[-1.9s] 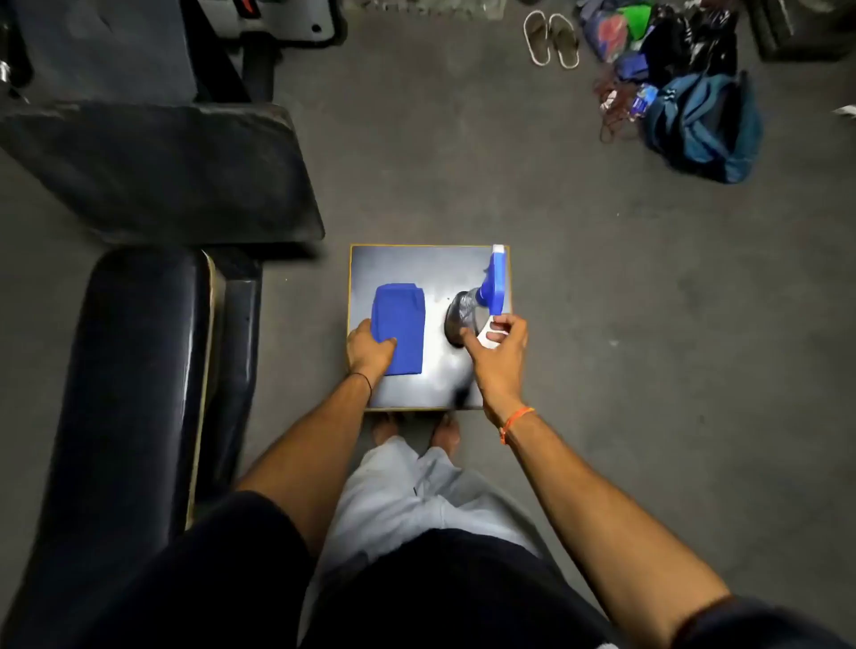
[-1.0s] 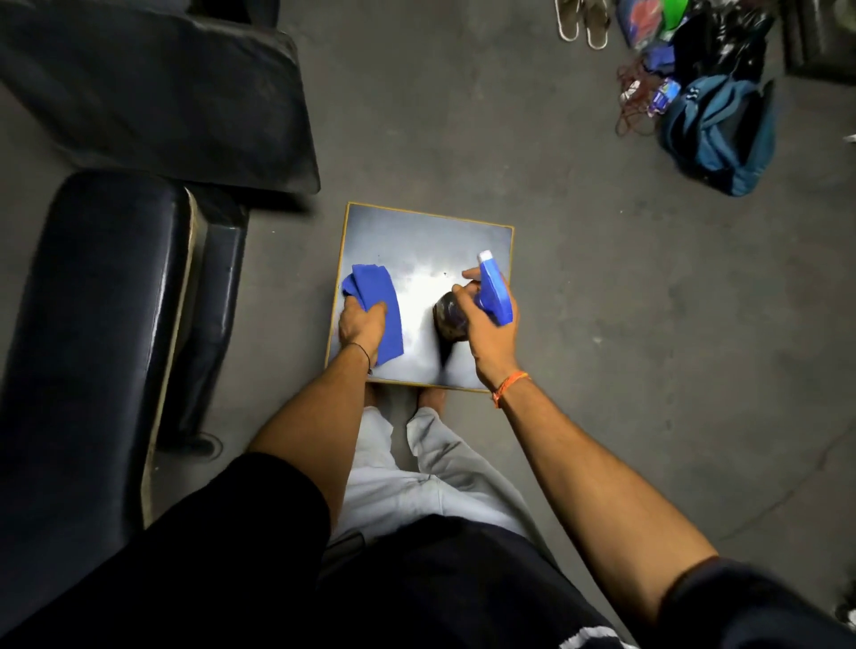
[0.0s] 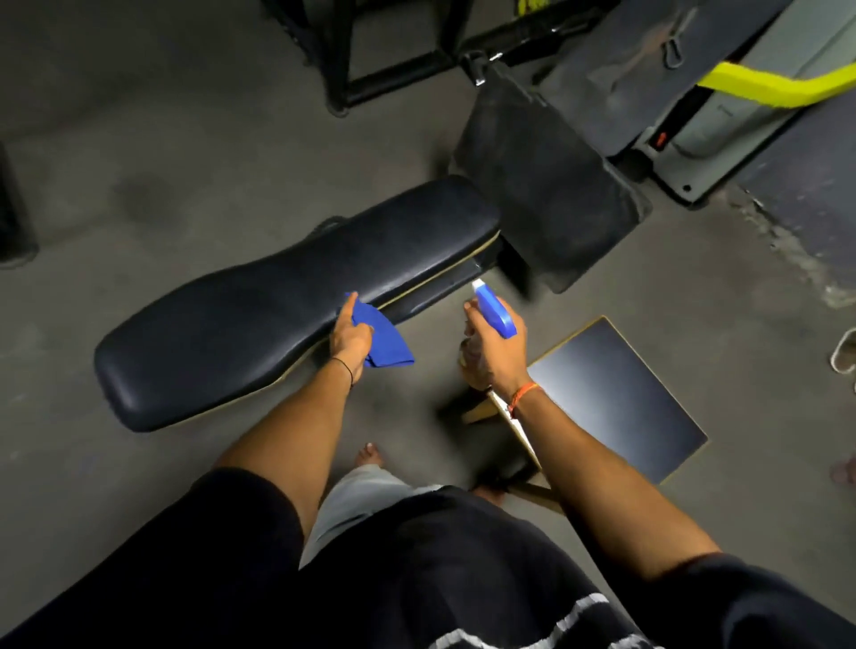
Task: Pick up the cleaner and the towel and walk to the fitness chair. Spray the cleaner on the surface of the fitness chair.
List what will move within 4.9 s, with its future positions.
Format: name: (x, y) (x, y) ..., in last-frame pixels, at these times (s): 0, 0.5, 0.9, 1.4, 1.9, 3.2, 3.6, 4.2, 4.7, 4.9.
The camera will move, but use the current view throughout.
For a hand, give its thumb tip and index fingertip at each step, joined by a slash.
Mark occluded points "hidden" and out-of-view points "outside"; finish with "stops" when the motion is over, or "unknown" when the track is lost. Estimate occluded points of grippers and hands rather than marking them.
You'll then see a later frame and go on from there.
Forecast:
blue folded towel: (383, 337) (330, 304) (340, 266) (360, 258) stops
clear spray bottle with blue trigger head: (484, 335) (397, 286) (412, 243) (413, 227) (399, 249) (356, 283) (352, 312) (318, 300) (288, 334) (282, 343)
left hand: (364, 331)/(355, 295) (318, 306)/(308, 279) (329, 261)/(323, 236) (358, 269)/(350, 247) (303, 320)/(293, 296) (267, 347)/(232, 300) (267, 347)/(231, 300) (224, 372)/(174, 348) (190, 387)/(162, 366) (173, 389)/(153, 373)
right hand: (466, 304)/(472, 318) (378, 253)/(388, 273) (399, 227)/(405, 238) (394, 216)/(402, 225) (381, 247)/(386, 247) (337, 276)/(347, 286) (331, 311)/(345, 319) (294, 296)/(306, 305) (270, 339)/(289, 340) (263, 351)/(284, 352)

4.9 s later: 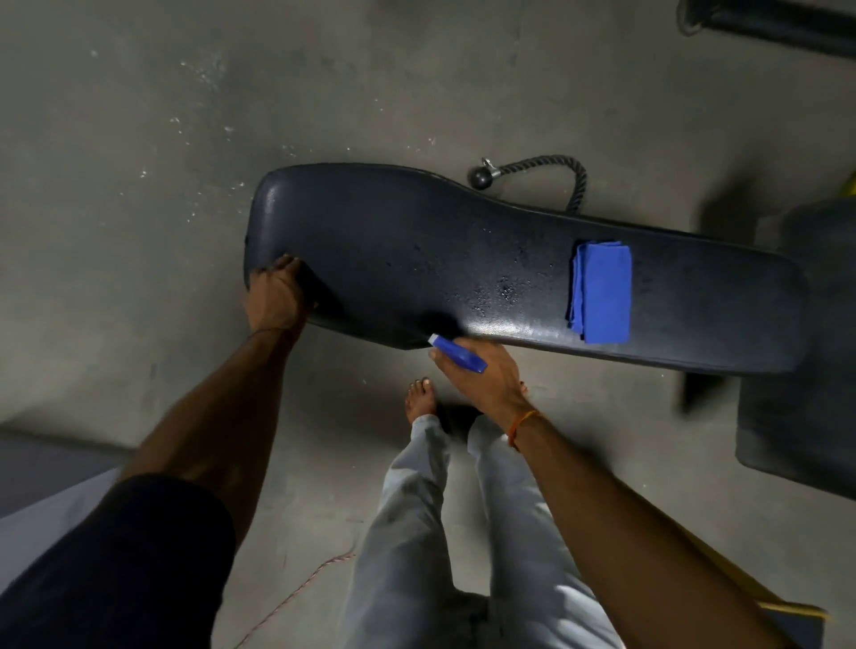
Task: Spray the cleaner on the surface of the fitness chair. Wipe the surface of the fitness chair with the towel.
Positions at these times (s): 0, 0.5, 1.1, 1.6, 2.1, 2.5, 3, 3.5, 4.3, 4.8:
blue folded towel: (602, 292) (602, 292) (602, 292) (602, 292) (602, 292) (602, 292) (602, 292) (602, 292) (590, 283) (558, 267)
clear spray bottle with blue trigger head: (460, 360) (443, 304) (442, 329) (502, 356) (618, 353) (711, 323) (708, 294) (703, 298) (724, 313) (724, 313)
left hand: (314, 300)/(307, 263) (319, 304)/(276, 270) (318, 302)/(270, 266) (366, 299)/(328, 256) (516, 329)/(516, 282) (537, 312)/(553, 260) (545, 336)/(562, 256) (545, 336)/(563, 255) (497, 271)/(492, 226) (487, 265)/(485, 225)
right hand: (434, 352)/(454, 372) (414, 286)/(429, 308) (409, 314)/(431, 335) (479, 342)/(489, 357) (640, 332)/(644, 328) (774, 306)/(772, 307) (742, 277)/(766, 269) (687, 311)/(727, 302) (596, 285)/(615, 255) (551, 250)/(565, 244)

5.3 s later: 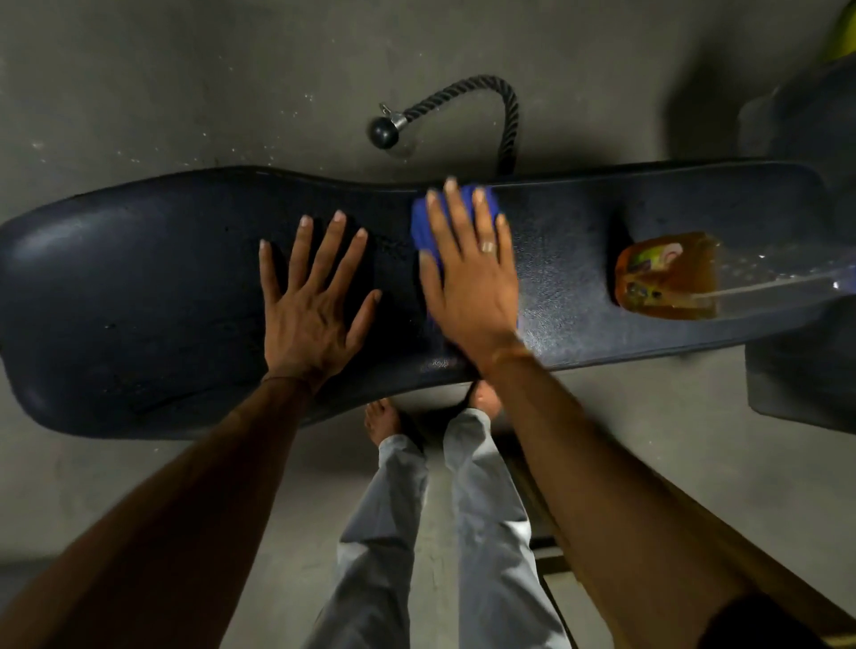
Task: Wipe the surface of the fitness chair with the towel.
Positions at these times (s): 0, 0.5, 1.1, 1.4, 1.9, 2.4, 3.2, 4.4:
blue folded towel: (455, 248) (448, 249) (400, 224) (399, 316) (409, 317) (415, 315) (334, 214) (311, 312)
left hand: (371, 293)/(353, 233) (364, 288)/(352, 233) (320, 299)/(299, 235) (316, 298)/(294, 235) (314, 297)/(293, 233) (315, 297)/(292, 233) (249, 309)/(217, 245) (241, 305)/(208, 240)
right hand: (430, 250)/(442, 192) (419, 253)/(429, 196) (368, 234)/(377, 175) (366, 341)/(367, 285) (380, 347)/(377, 292) (385, 346)/(396, 292) (305, 223)/(309, 165) (278, 345)/(272, 288)

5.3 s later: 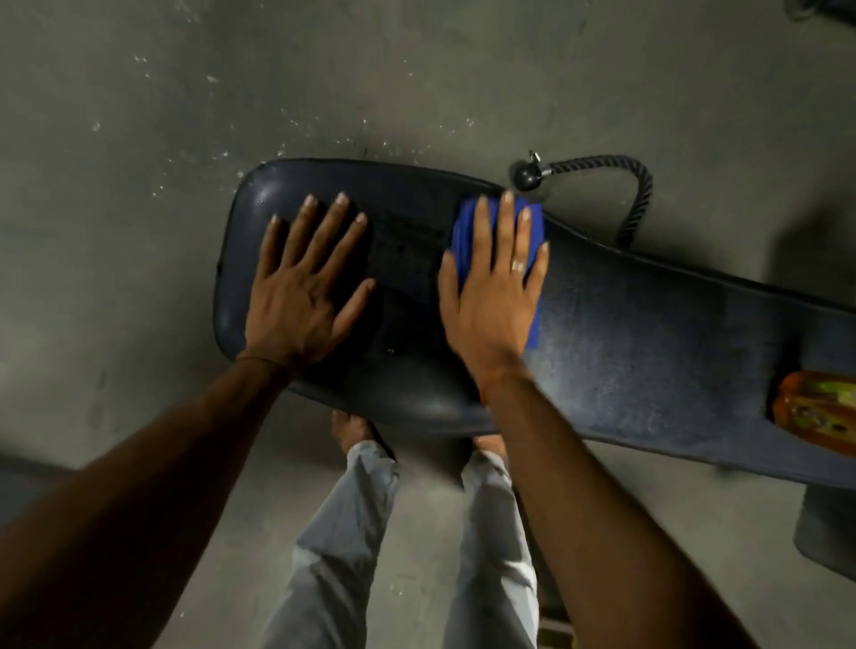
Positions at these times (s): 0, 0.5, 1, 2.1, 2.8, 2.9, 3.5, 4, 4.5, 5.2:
blue folded towel: (496, 270) (459, 271) (424, 300) (376, 282) (369, 262) (376, 202) (344, 213) (325, 289) (292, 319) (285, 199)
left hand: (366, 279)/(352, 213) (363, 279)/(349, 213) (360, 279)/(350, 215) (300, 270)/(289, 214) (285, 266)/(283, 212) (286, 268)/(285, 214) (277, 275)/(272, 215) (290, 237)/(264, 192) (324, 293)/(296, 235) (322, 175)/(285, 124)
right hand: (454, 256)/(488, 209) (423, 267)/(441, 209) (396, 304)/(402, 245) (348, 292)/(355, 231) (340, 271)/(346, 211) (352, 203)/(366, 146) (317, 220)/(324, 160) (420, 260)/(413, 213) (394, 257)/(415, 200) (397, 256)/(418, 201)

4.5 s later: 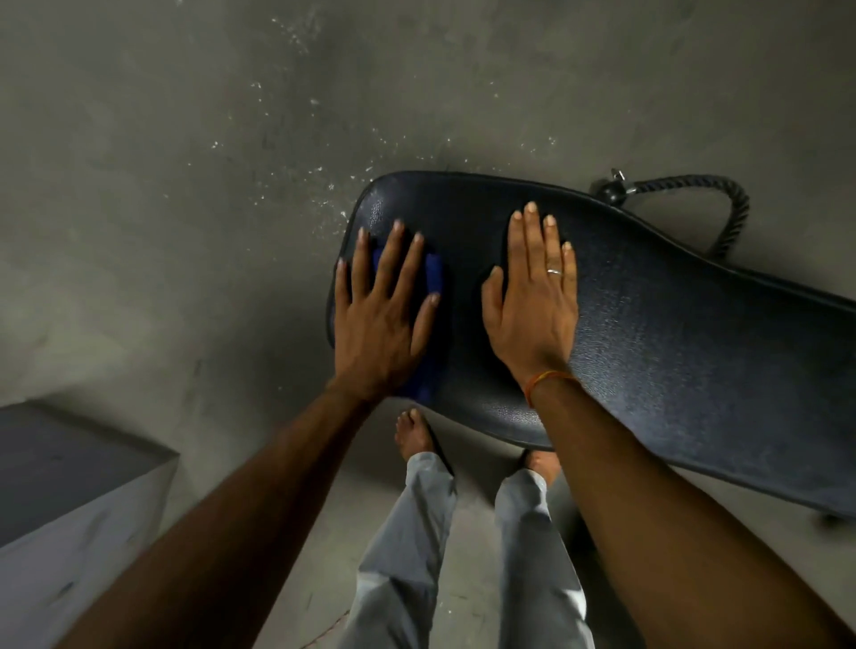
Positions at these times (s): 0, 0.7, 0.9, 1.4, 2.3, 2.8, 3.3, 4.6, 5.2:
blue folded towel: (401, 321) (401, 210) (375, 309) (377, 306) (419, 202) (441, 220) (451, 292) (471, 277) (481, 314)
left hand: (433, 298)/(410, 243) (439, 188)/(407, 142) (412, 299)/(372, 246) (412, 305)/(380, 249) (455, 191)/(440, 142) (475, 224)/(468, 168) (477, 315)/(483, 259) (430, 269)/(423, 221) (416, 276)/(420, 222)
right hand: (502, 267)/(528, 214) (504, 267)/(529, 214) (505, 268)/(530, 213) (504, 267)/(529, 214) (508, 267)/(526, 214) (518, 265)/(527, 217) (533, 270)/(539, 222) (518, 260)/(534, 218) (464, 288)/(505, 243)

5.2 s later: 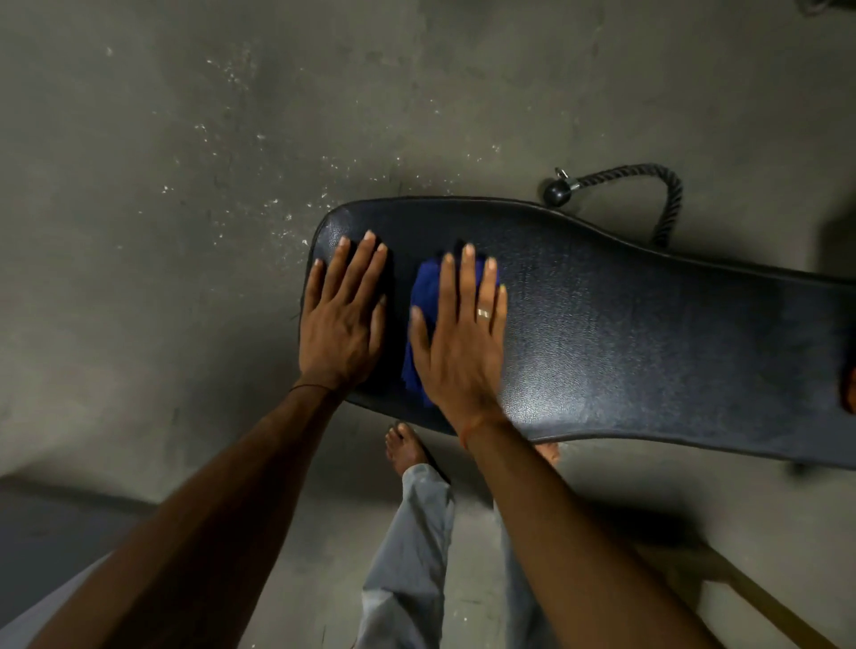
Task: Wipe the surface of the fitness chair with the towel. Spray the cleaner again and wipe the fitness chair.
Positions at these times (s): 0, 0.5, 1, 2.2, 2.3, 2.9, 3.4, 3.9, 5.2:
blue folded towel: (447, 327) (464, 327) (506, 324) (615, 266) (623, 322) (672, 368) (722, 389) (706, 364) (666, 329)
left hand: (380, 299)/(377, 248) (380, 299)/(376, 247) (424, 286)/(398, 239) (478, 330)/(489, 278) (491, 330)/(495, 274) (613, 285)/(601, 233) (614, 283)/(603, 232) (613, 285)/(606, 233) (713, 390)/(772, 315)
right hand: (426, 305)/(459, 257) (447, 321)/(460, 267) (490, 315)/(504, 261) (620, 261)/(640, 216) (613, 324)/(639, 276) (665, 381)/(685, 333) (713, 402)/(743, 355) (699, 374)/(733, 332) outside

